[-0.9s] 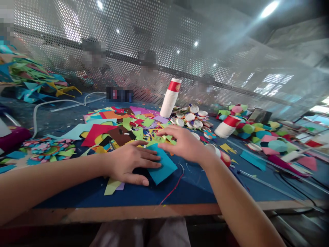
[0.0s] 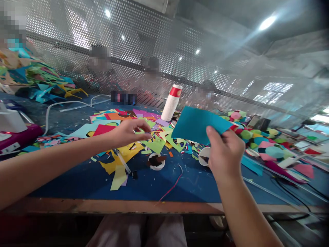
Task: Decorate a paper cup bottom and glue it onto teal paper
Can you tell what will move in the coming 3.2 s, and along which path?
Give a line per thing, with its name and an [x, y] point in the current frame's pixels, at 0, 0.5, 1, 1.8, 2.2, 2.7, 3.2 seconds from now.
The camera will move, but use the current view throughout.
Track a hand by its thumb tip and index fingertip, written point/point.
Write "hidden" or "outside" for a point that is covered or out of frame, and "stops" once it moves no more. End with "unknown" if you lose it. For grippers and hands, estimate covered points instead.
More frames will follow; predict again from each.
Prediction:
teal paper sheet: [199, 126] [176, 136] [154, 173] stops
left hand: [151, 137]/[150, 135] [158, 166]/[159, 167] unknown
right hand: [202, 129]/[200, 133] [184, 131]/[183, 134] [171, 145]/[173, 133] [159, 165]/[160, 169] [157, 171]/[155, 168] [153, 170]/[154, 169] [154, 169]/[155, 170]

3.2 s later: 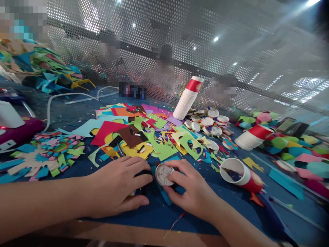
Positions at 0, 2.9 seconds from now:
blue hot glue gun: [269, 213] [305, 193]
single red and white paper cup: [241, 176] [256, 175]
left hand: [148, 200]/[153, 185] [157, 202]/[173, 181]
right hand: [166, 184]/[168, 185] [301, 207]/[323, 206]

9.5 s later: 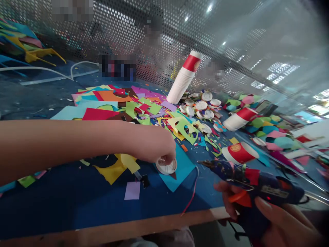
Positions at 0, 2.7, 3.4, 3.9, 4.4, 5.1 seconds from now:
blue hot glue gun: hidden [230, 164] [217, 183] [219, 188] [216, 191] [213, 195]

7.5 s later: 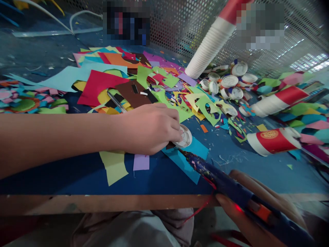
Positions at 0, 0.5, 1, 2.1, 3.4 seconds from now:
blue hot glue gun: [243, 198] [244, 200] [247, 198] [245, 191] [246, 191]
left hand: [170, 135]/[176, 144] [170, 136]/[173, 146] [170, 136]/[175, 142] [173, 138]/[185, 144] [174, 136]/[181, 145]
right hand: [222, 190]/[229, 198] [225, 189]/[234, 200] [233, 188]/[237, 199] [226, 186]/[223, 182] [232, 188]/[235, 189]

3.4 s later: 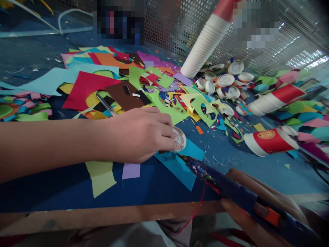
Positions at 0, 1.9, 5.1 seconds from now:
blue hot glue gun: [242, 198] [266, 189] [245, 178]
left hand: [166, 141]/[175, 149] [167, 142]/[178, 149] [170, 143]/[182, 147]
right hand: [228, 194]/[229, 196] [240, 186]/[233, 181] [226, 173]/[229, 173]

